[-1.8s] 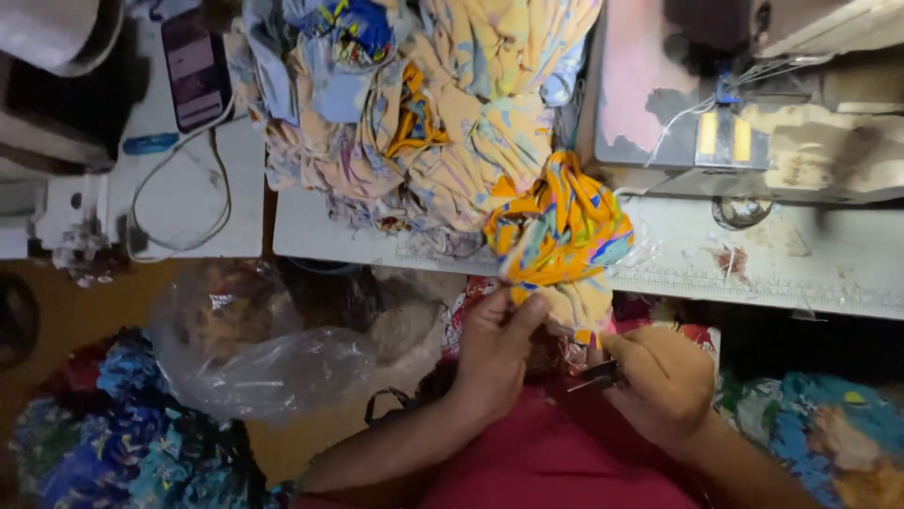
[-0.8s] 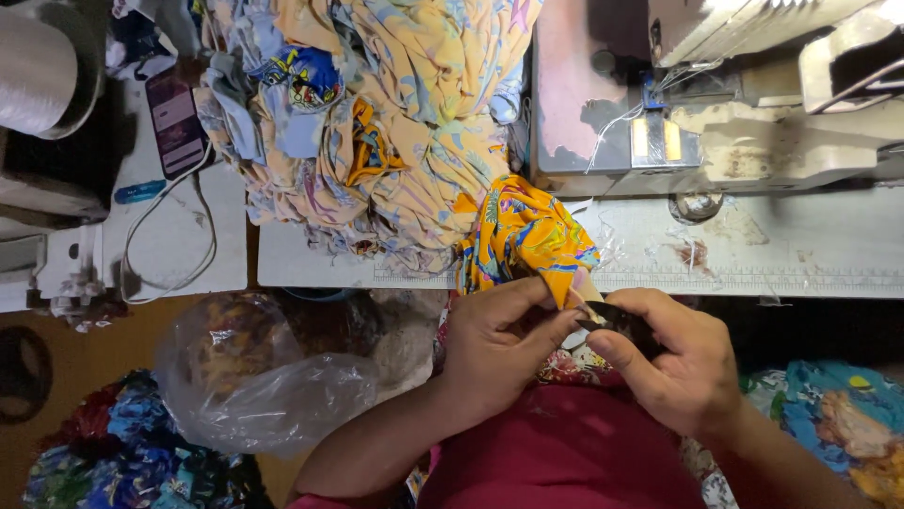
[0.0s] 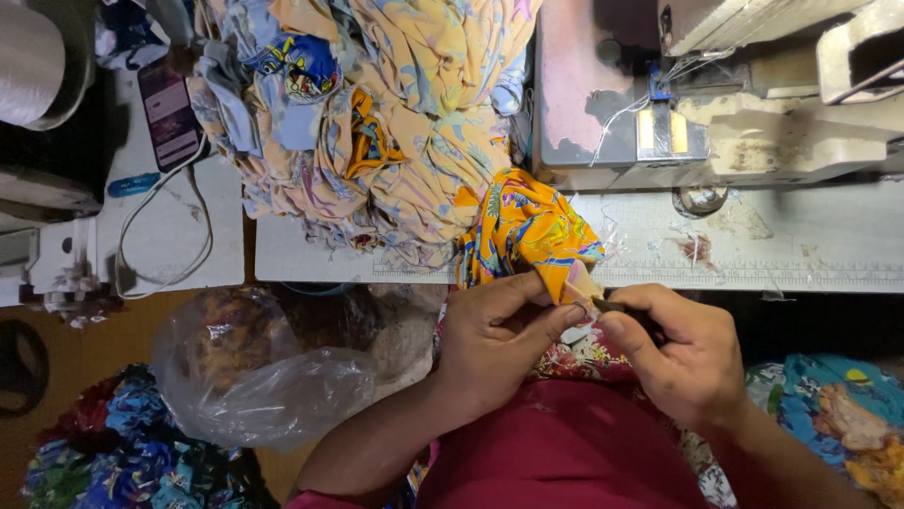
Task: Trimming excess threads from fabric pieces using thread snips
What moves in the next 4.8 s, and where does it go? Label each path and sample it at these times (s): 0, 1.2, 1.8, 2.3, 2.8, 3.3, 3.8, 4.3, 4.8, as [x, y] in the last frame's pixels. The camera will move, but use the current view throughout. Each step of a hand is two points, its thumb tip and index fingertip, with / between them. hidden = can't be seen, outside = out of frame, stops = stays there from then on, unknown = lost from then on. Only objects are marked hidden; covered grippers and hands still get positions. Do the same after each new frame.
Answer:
orange patterned fabric piece: [530, 235] [529, 238] [534, 244] [548, 247] [548, 246] [545, 247] [544, 248] [546, 247] [552, 251]
black thread snips: [621, 312] [608, 273] [658, 266] [640, 323] [646, 318] [650, 324] [641, 311] [640, 334] [635, 337]
left hand: [576, 309]/[579, 302] [537, 289]/[545, 297] [576, 286]/[579, 267] [606, 300]/[603, 279] [611, 312]/[604, 291] [609, 311]/[605, 292] [617, 320]/[612, 291] [597, 299]/[599, 282] [611, 320]/[610, 299]
right hand: [607, 324]/[603, 309] [565, 279]/[566, 260] [633, 279]/[650, 247] [634, 343]/[639, 320] [628, 332]/[639, 309] [622, 331]/[641, 309] [630, 323]/[637, 309] [620, 347]/[629, 324] [616, 352]/[634, 319]

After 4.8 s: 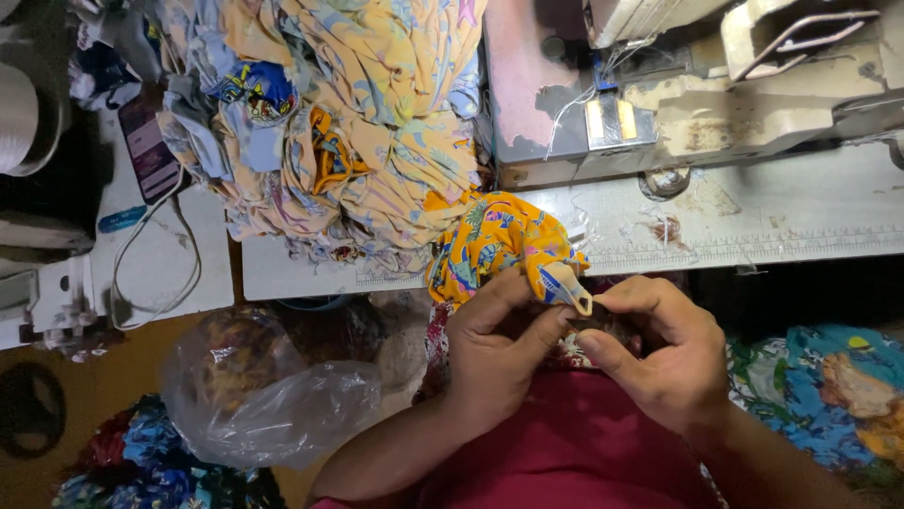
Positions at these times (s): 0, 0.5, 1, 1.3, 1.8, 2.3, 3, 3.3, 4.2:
orange patterned fabric piece: [508, 245] [506, 244] [505, 244] [503, 245] [507, 261] [491, 237] [505, 221] [524, 223] [524, 242]
black thread snips: [599, 321] [596, 318] [596, 319] [594, 315] [680, 254] [745, 214] [834, 160] stops
left hand: [570, 306]/[567, 285] [567, 307]/[562, 294] [564, 313]/[564, 303] [566, 312]/[558, 318] [486, 288]/[481, 268] [442, 228]/[449, 203] [445, 200]/[416, 172] [508, 234]/[504, 229] [521, 233]/[519, 185]
right hand: [586, 337]/[601, 303] [581, 336]/[603, 301] [582, 335]/[601, 297] [581, 327]/[600, 297] [664, 254]/[681, 241] [764, 242]/[762, 233] [588, 232]/[569, 248] [579, 235]/[564, 250] [555, 235]/[547, 244]

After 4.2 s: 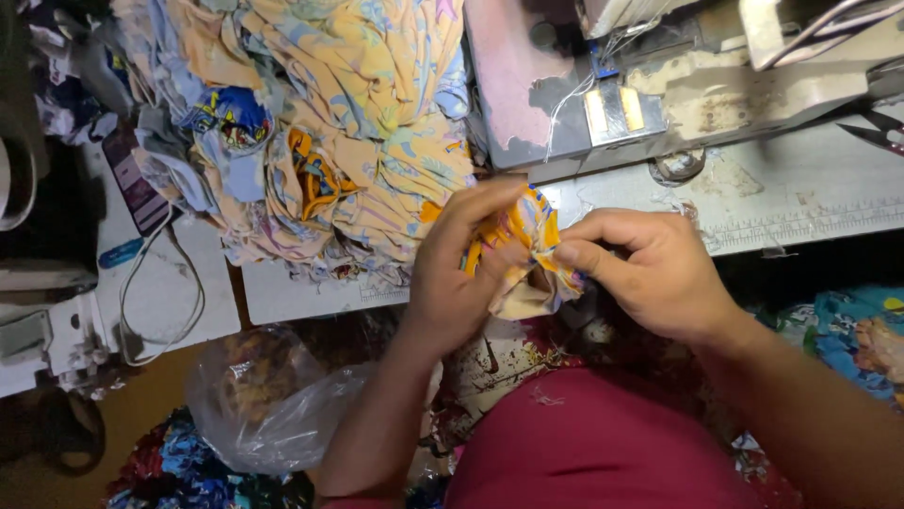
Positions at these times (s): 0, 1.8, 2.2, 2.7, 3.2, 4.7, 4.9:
orange patterned fabric piece: [528, 254] [513, 260] [508, 251] stops
black thread snips: [879, 133] hidden [609, 313] [587, 327] [586, 324] [589, 320] [589, 328]
left hand: [524, 247]/[518, 194] [514, 325]/[504, 303] [526, 318]/[500, 284] [537, 319]/[507, 280] [551, 331]/[524, 302] [523, 315]/[516, 308] [534, 323]/[523, 318]
right hand: [562, 244]/[554, 253] [753, 280]/[744, 256] [607, 321]/[601, 318] [568, 344]/[569, 319] [569, 331]/[574, 324] [570, 327]/[584, 325] [561, 339]/[582, 325]

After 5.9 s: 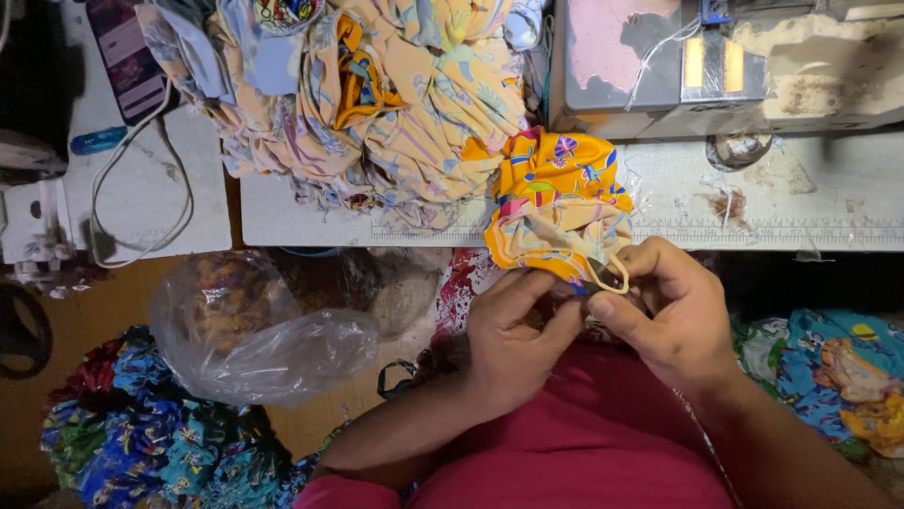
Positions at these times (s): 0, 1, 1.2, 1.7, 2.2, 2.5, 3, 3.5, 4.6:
black thread snips: [616, 287] [616, 295] [614, 300] [618, 296] [612, 296] [613, 293] [605, 297] [586, 315] [597, 307]
left hand: [583, 299]/[576, 281] [557, 265]/[552, 245] [560, 276]/[555, 255] [569, 289]/[564, 269] [564, 299]/[572, 282] [573, 298]/[570, 272] [547, 281]/[545, 244] [489, 264]/[494, 306] [546, 299]/[527, 269]
right hand: [590, 303]/[611, 294] [591, 294]/[610, 292] [590, 301]/[608, 288] [593, 298]/[608, 288] [584, 315]/[609, 288] [593, 297]/[610, 295] [589, 305]/[605, 293] [572, 325]/[588, 322] [580, 324]/[594, 309]

